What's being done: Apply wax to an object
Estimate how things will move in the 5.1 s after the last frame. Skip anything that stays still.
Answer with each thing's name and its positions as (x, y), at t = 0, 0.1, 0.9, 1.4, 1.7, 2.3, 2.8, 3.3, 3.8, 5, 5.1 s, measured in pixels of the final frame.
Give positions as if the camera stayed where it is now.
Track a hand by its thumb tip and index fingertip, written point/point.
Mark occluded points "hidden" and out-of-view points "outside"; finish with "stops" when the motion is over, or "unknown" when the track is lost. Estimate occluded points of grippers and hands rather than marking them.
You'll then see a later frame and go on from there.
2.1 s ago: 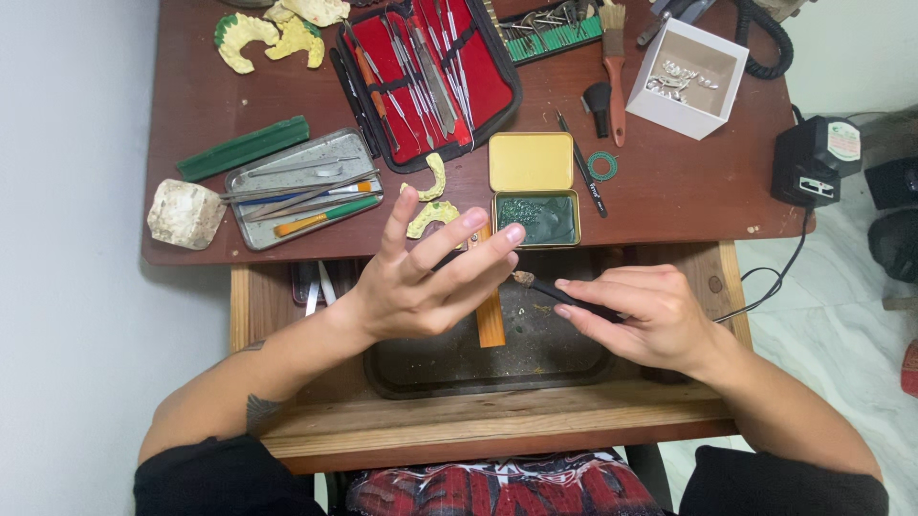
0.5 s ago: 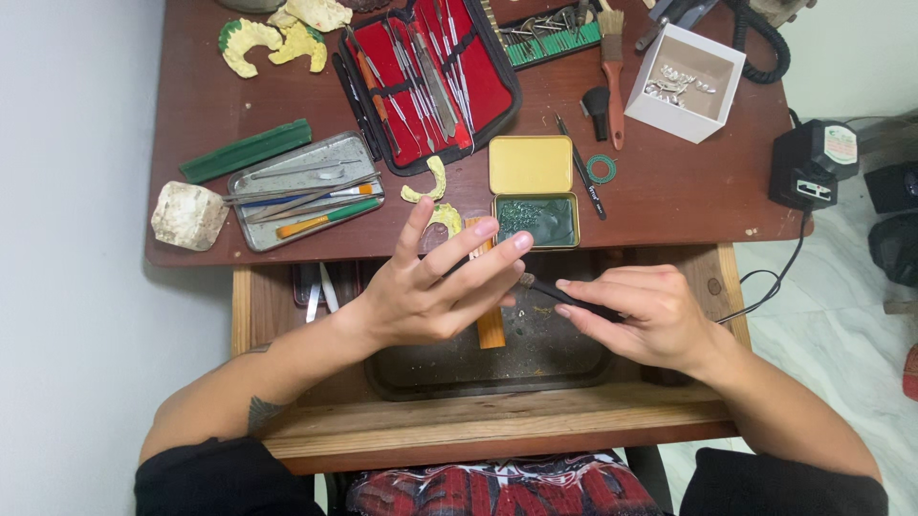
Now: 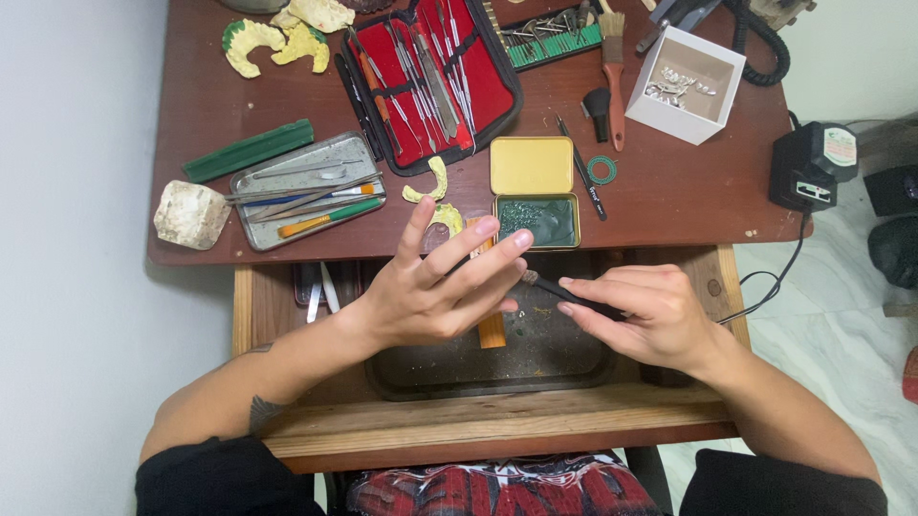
black electric wax pen: (577, 298) (577, 298) (579, 293) (583, 293) (582, 292) (586, 291) (588, 291) (585, 295) (605, 281) (604, 262) (604, 262)
left hand: (522, 302)/(523, 262) (524, 304)/(520, 261) (521, 305)/(520, 260) (520, 308)/(528, 259) (523, 305)/(524, 258) (519, 314)/(525, 253) (516, 309)/(519, 245) (535, 280)/(554, 257) (557, 252)/(560, 241) (517, 298)/(512, 236) (517, 298)/(512, 237)
right hand: (565, 311)/(563, 283) (566, 310)/(564, 284) (567, 307)/(566, 281) (569, 307)/(568, 280) (568, 305)/(567, 278) (571, 302)/(574, 274) (573, 301)/(576, 273) (567, 301)/(566, 277) (570, 329)/(549, 292) (563, 265)/(555, 244) (561, 264)/(554, 245)

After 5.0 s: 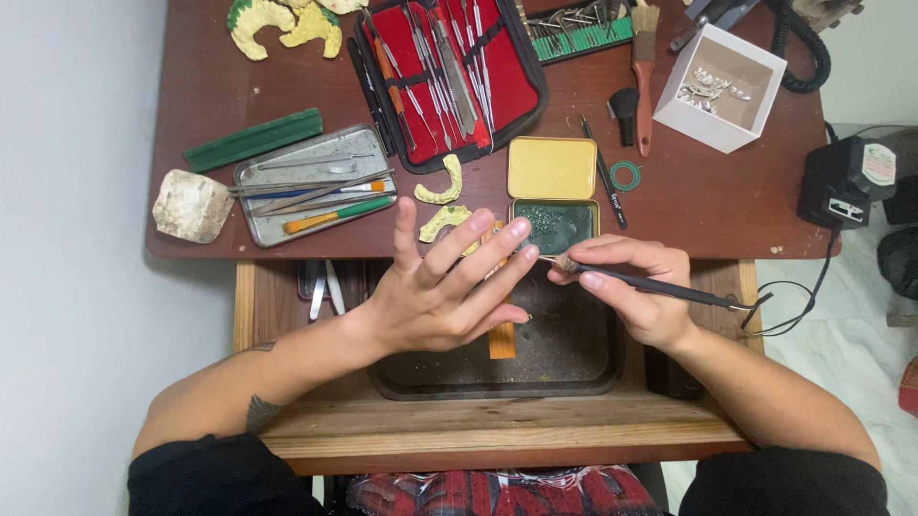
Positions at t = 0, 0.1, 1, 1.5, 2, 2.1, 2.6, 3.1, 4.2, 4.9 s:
left hand: (534, 315)/(534, 250) (533, 314)/(533, 251) (522, 330)/(537, 253) (519, 324)/(537, 254) (519, 328)/(539, 255) (520, 327)/(539, 255) (523, 333)/(540, 260) (520, 333)/(538, 260) (520, 324)/(539, 255) (523, 326)/(549, 281)

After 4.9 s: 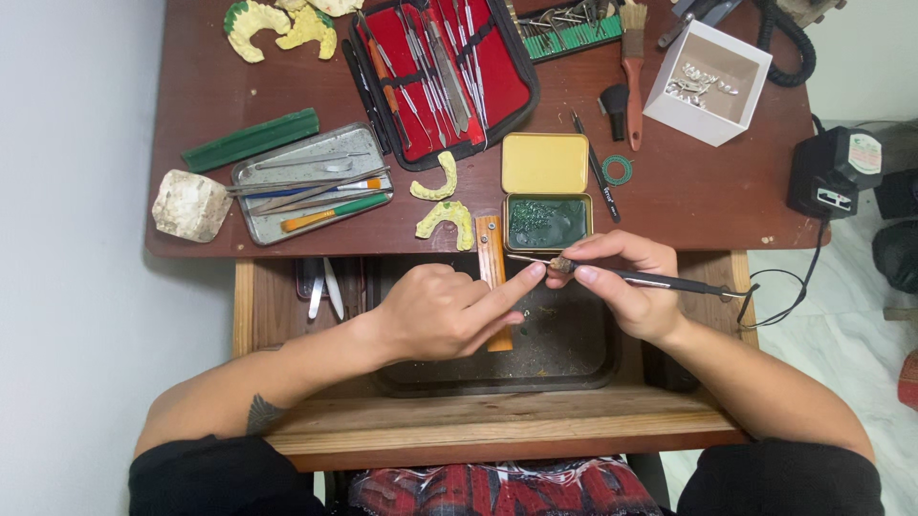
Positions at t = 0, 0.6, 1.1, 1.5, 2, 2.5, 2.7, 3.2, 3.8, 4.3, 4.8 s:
black electric wax pen: (627, 277) (609, 296) (609, 293) (606, 297) (608, 292) (612, 292) (616, 291) (621, 289) (619, 287) (617, 289) (625, 283)
left hand: (518, 315)/(543, 270) (547, 286)/(543, 274) (546, 267)/(535, 274) (542, 270)/(532, 268) (541, 270)/(538, 271) (543, 276)/(539, 249) (534, 271)/(533, 245) (530, 265)/(521, 257) (531, 270)/(521, 256) (526, 266)/(512, 265) (523, 275)/(513, 253)
right hand: (581, 272)/(570, 256) (557, 294)/(571, 288) (566, 294)/(585, 285) (560, 297)/(580, 287) (558, 294)/(580, 289) (567, 290)/(582, 279) (569, 292)/(585, 281) (573, 294)/(587, 280) (571, 291)/(590, 279) (571, 292)/(586, 280) (583, 287)/(599, 276)

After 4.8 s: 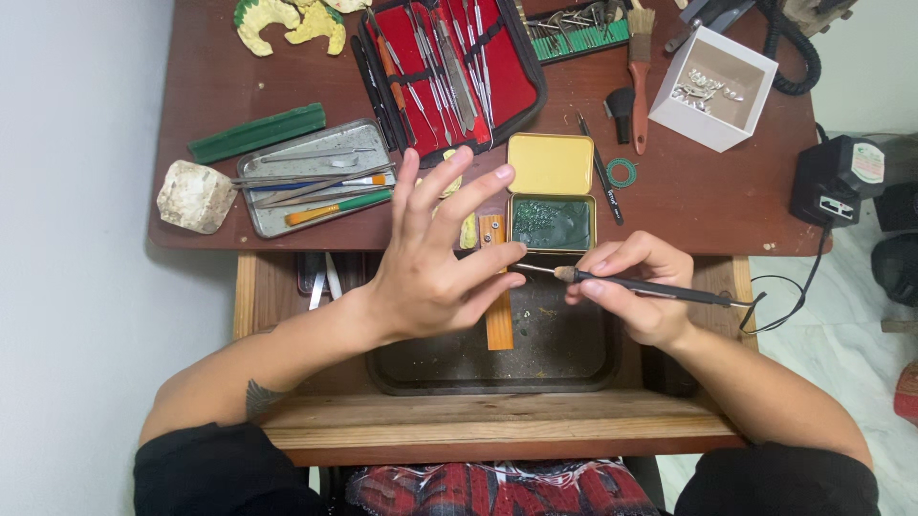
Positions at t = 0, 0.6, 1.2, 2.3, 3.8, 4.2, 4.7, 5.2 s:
right hand: (586, 287)/(602, 276) (598, 278)/(609, 268) (598, 271)/(609, 266) (585, 285)/(602, 278) (575, 283)/(593, 281) (587, 282)/(602, 278) (577, 287)/(592, 283) (593, 282)/(606, 276)

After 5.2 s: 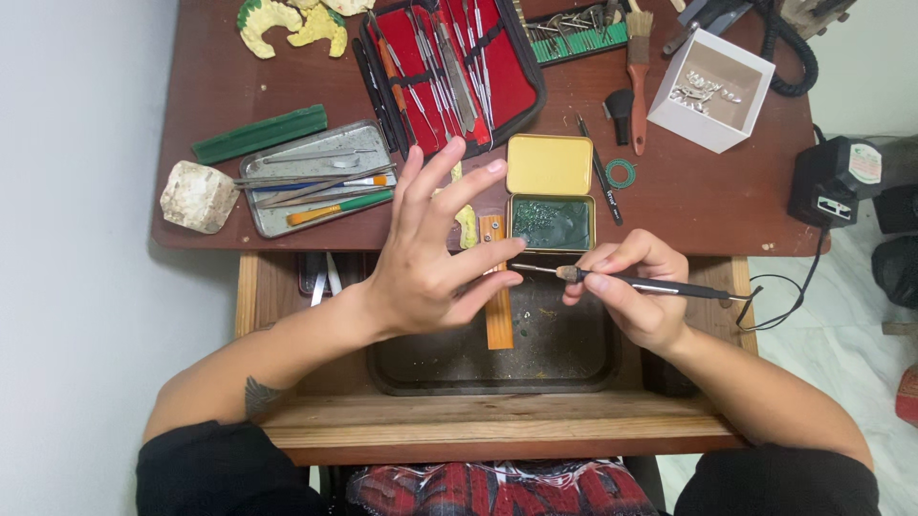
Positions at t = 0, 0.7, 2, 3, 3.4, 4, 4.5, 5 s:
black electric wax pen: (628, 284) (633, 279) (625, 287) (621, 298) (622, 302) (621, 305) (620, 305) (654, 243)
left hand: (523, 271)/(520, 247) (519, 279)/(515, 264) (527, 284)/(525, 268) (524, 285)/(521, 269) (527, 296)/(527, 272) (528, 295)/(524, 285) (528, 296)/(523, 284) (598, 278)/(612, 246)
right hand: (592, 280)/(605, 275) (597, 277)/(608, 271) (585, 288)/(599, 280) (564, 302)/(564, 285) (565, 302)/(560, 286) (558, 307)/(554, 291) (556, 307)/(552, 294) (597, 234)/(603, 218)

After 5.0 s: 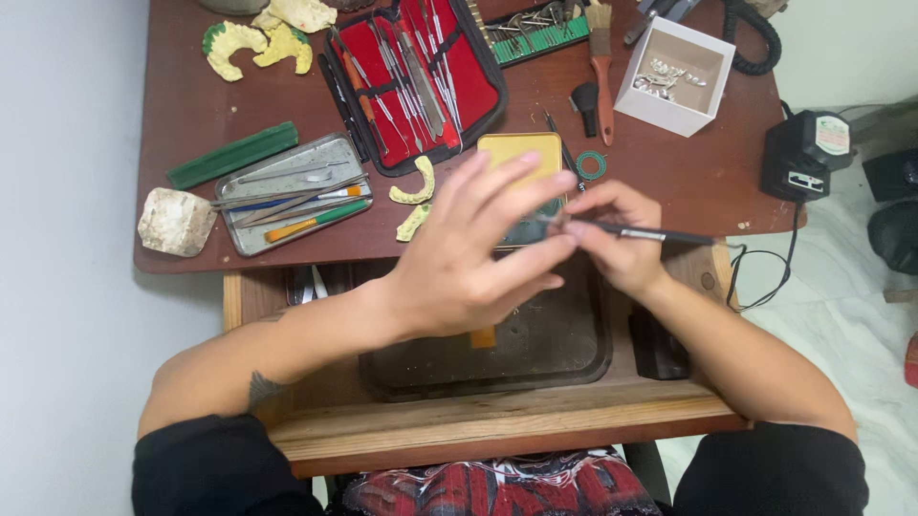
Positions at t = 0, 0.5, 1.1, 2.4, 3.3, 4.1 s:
black electric wax pen: (622, 231) (644, 178) (641, 179) (641, 177) (638, 178) (639, 167)
black power unit with round label: (803, 156) (786, 132) (777, 135) (741, 165) (749, 168) (786, 155)
left hand: (562, 269)/(569, 238) (845, 171)/(855, 174) (823, 174)/(828, 178) (798, 183)/(841, 149) (823, 185)/(830, 158) (807, 187)/(876, 158)
right hand: (567, 227)/(572, 211) (602, 170)/(605, 161) (595, 171)/(597, 163) (595, 168)/(597, 160) (589, 171)/(591, 162) (591, 160)/(593, 153)

